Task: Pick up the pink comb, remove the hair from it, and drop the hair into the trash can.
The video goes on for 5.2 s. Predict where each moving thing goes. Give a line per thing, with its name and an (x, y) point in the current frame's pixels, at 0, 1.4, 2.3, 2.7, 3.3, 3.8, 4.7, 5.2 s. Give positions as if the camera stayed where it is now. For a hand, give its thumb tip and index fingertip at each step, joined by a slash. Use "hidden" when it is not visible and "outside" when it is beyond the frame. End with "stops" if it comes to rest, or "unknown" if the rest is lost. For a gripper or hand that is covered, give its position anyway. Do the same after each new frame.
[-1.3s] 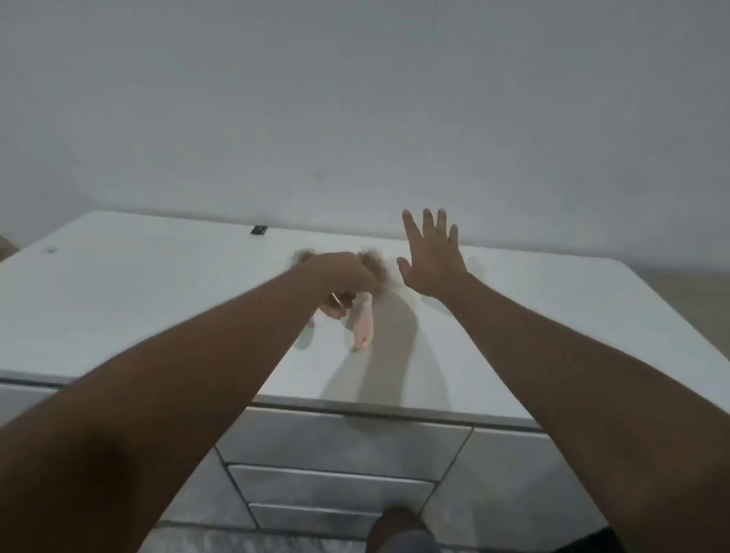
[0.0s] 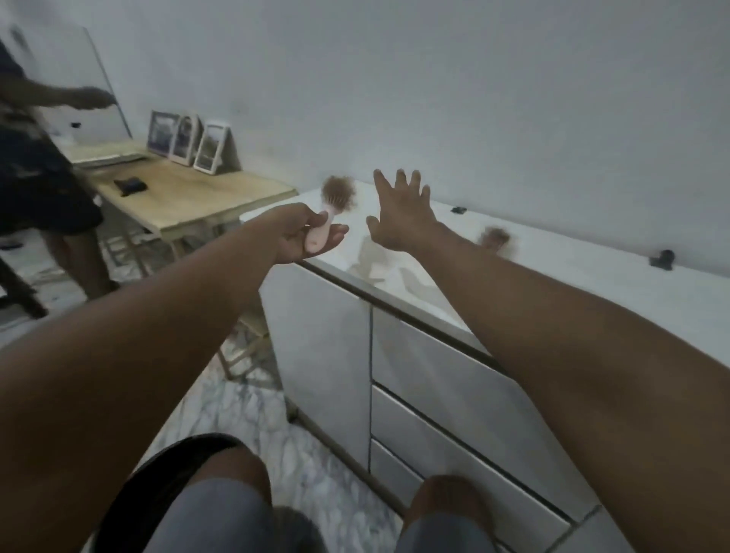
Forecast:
pink hairbrush: (327, 219) (93, 431) (125, 528) outside (131, 527) (129, 543) (140, 527) (133, 549)
clump of brown hair: (338, 193) (99, 395) (120, 496) (131, 505) (128, 497) (140, 485) (132, 496) (169, 442)
left hand: (327, 222)/(333, 224) (91, 439)/(112, 434) (131, 534)/(140, 529) outside (131, 535)/(145, 536) (134, 550)/(142, 545) (138, 544)/(149, 527) outside/(144, 551)
right hand: (372, 217)/(382, 170) (129, 416)/(134, 369) (133, 504)/(138, 497) (158, 477)/(156, 481) (153, 486)/(167, 454) (152, 460)/(157, 473) (130, 506)/(137, 493) (170, 428)/(172, 433)

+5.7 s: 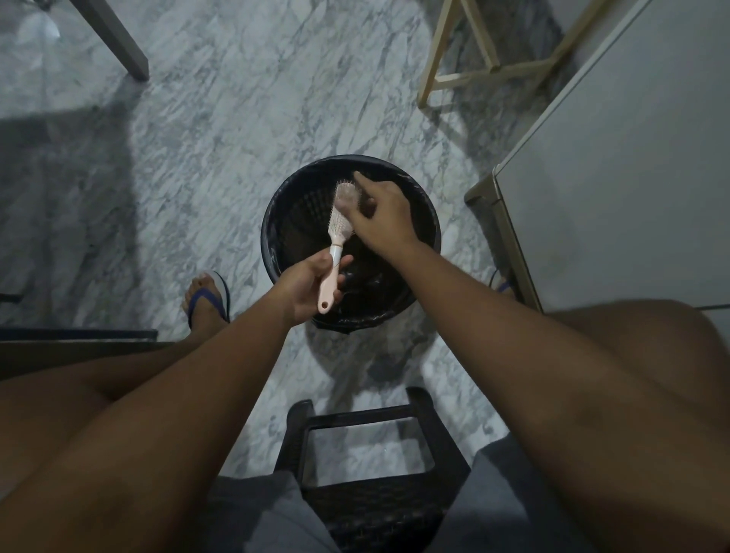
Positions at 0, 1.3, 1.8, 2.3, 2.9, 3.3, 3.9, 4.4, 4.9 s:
pink hairbrush: (336, 244) (344, 239) (333, 241) (343, 243) (332, 249) (335, 244) (333, 245) (345, 251) (356, 249)
left hand: (331, 262)/(343, 248) (338, 255)/(351, 243) (327, 259)/(340, 247) (336, 261)/(350, 246) (328, 266)/(342, 253) (329, 263)/(344, 250) (329, 262)/(344, 250) (341, 268)/(355, 254) (345, 268)/(361, 256)
right hand: (340, 204)/(356, 179) (360, 199)/(360, 201) (404, 204)/(401, 200) (349, 191)/(368, 177) (395, 138)/(388, 150) (370, 245)/(401, 178) (394, 203)/(394, 200) (354, 171)/(360, 180) (392, 157)/(381, 169)

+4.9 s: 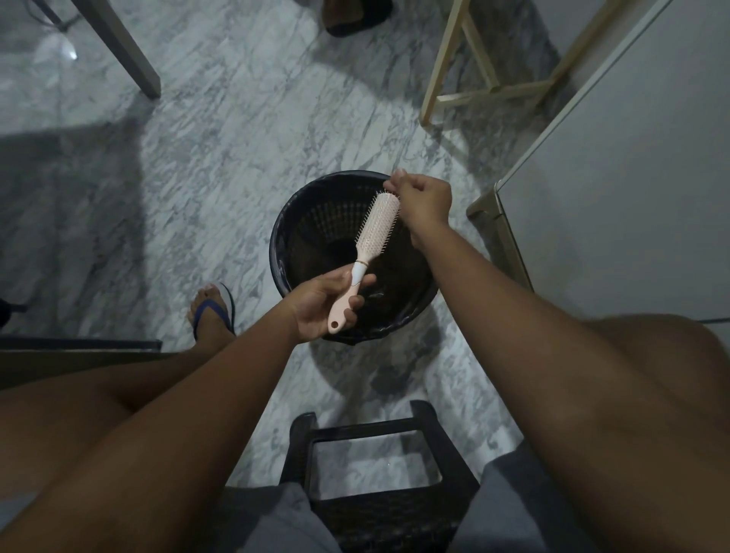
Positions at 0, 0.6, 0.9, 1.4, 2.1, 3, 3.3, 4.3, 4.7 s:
pink hairbrush: (363, 261) (339, 262) (349, 266) (340, 257) (341, 256) (351, 243) (347, 249) (354, 252) (347, 257)
left hand: (352, 280)/(368, 268) (336, 279)/(347, 267) (345, 282)/(357, 268) (337, 271)/(350, 261) (338, 265)/(354, 265) (347, 255)/(357, 253) (343, 259)/(355, 261) (354, 270)/(361, 266) (343, 269)/(358, 269)
right hand: (398, 173)/(387, 185) (384, 191)/(379, 205) (354, 193)/(358, 199) (384, 186)/(379, 190) (378, 202)/(380, 195) (356, 219)/(365, 219) (399, 207)/(387, 211) (343, 233)/(372, 230) (389, 208)/(383, 217)

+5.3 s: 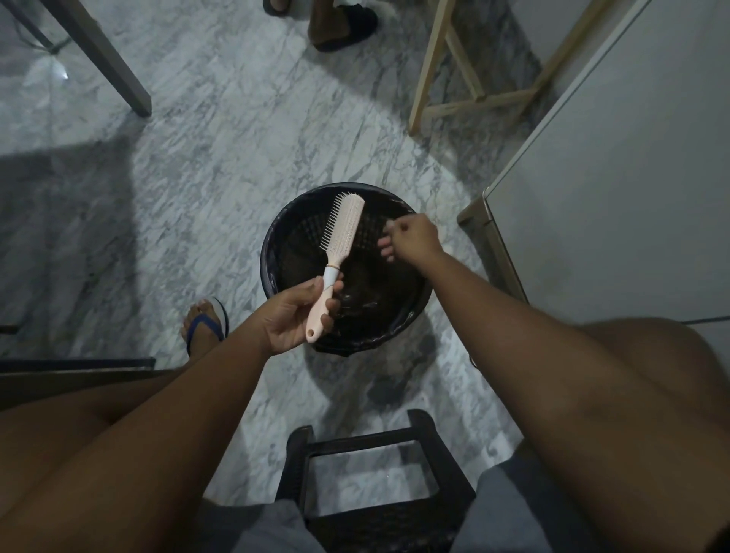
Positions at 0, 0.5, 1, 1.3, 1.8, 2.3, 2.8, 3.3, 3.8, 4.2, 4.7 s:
pink hairbrush: (333, 266) (345, 276) (349, 272) (343, 267) (337, 266) (339, 263) (341, 267) (340, 260) (339, 269) (343, 262) (348, 272)
left hand: (330, 285)/(346, 279) (334, 299)/(351, 295) (347, 294)/(356, 284) (340, 287)/(353, 283) (336, 283)/(347, 277) (338, 281)/(350, 279) (342, 283)/(350, 271) (340, 275)/(352, 273) (337, 286)/(351, 280) (341, 280)/(354, 272) (344, 292)/(357, 287)
right hand: (389, 230)/(386, 240) (379, 198)/(373, 204) (347, 202)/(353, 200) (376, 178)/(367, 196) (328, 247)/(363, 242) (367, 214)/(365, 219) (341, 238)/(351, 238) (387, 188)/(386, 222) (370, 225)/(367, 232) (355, 247)/(361, 234) (352, 216)/(371, 200)

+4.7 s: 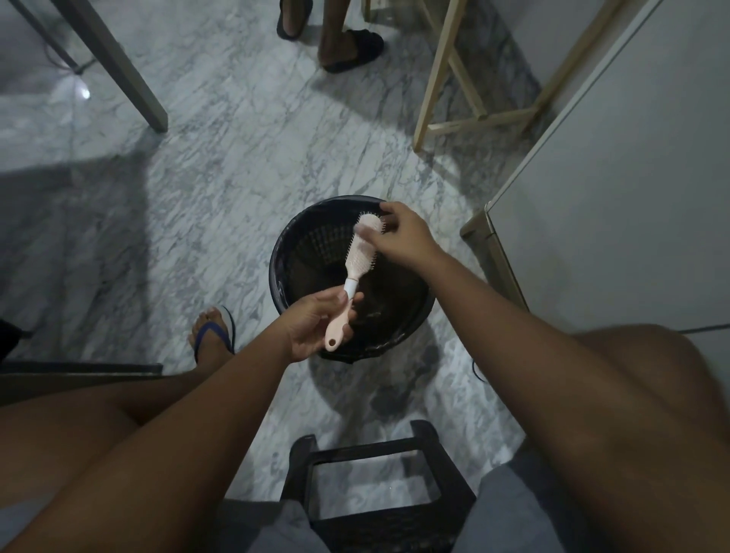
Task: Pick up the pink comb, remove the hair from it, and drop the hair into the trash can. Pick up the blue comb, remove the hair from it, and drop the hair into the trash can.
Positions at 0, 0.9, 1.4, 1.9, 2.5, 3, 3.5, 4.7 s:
pink hairbrush: (354, 279) (333, 278) (336, 291) (341, 289) outside hidden hidden hidden
left hand: (350, 298)/(362, 293) (335, 291)/(347, 284) (337, 300)/(349, 303) (346, 305)/(349, 310) (475, 92)/(480, 111) unknown
right hand: (359, 226)/(377, 211) (351, 226)/(353, 229) (368, 269)/(374, 237) (370, 297)/(372, 257) (528, 90)/(559, 16) unknown

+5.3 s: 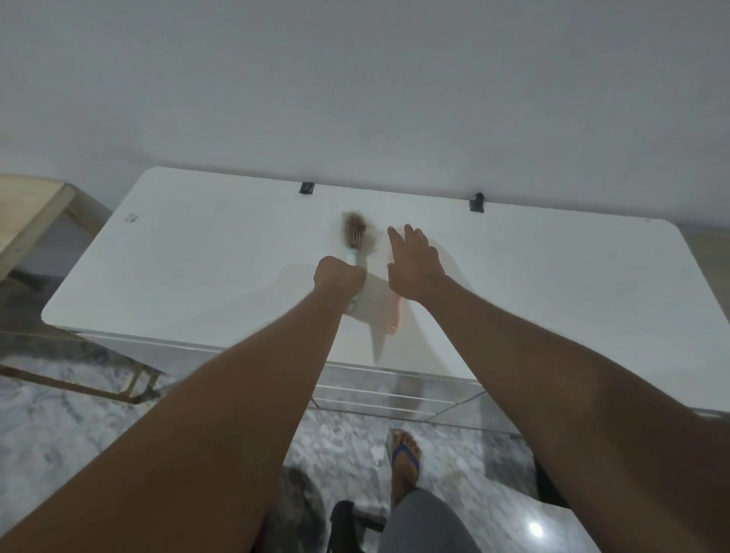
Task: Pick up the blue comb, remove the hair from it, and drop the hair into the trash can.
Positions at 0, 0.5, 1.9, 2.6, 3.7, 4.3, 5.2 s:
light blue hairbrush: (357, 265) (247, 270) outside outside outside outside outside
clump of brown hair: (356, 230) (244, 231) outside outside outside (142, 545) (146, 534)
left hand: (353, 276)/(349, 279) (255, 284)/(256, 282) outside outside outside outside outside
right hand: (394, 263)/(394, 228) (303, 274)/(297, 235) outside outside outside/(153, 540) (134, 542)/(136, 544) (137, 542)/(141, 546)

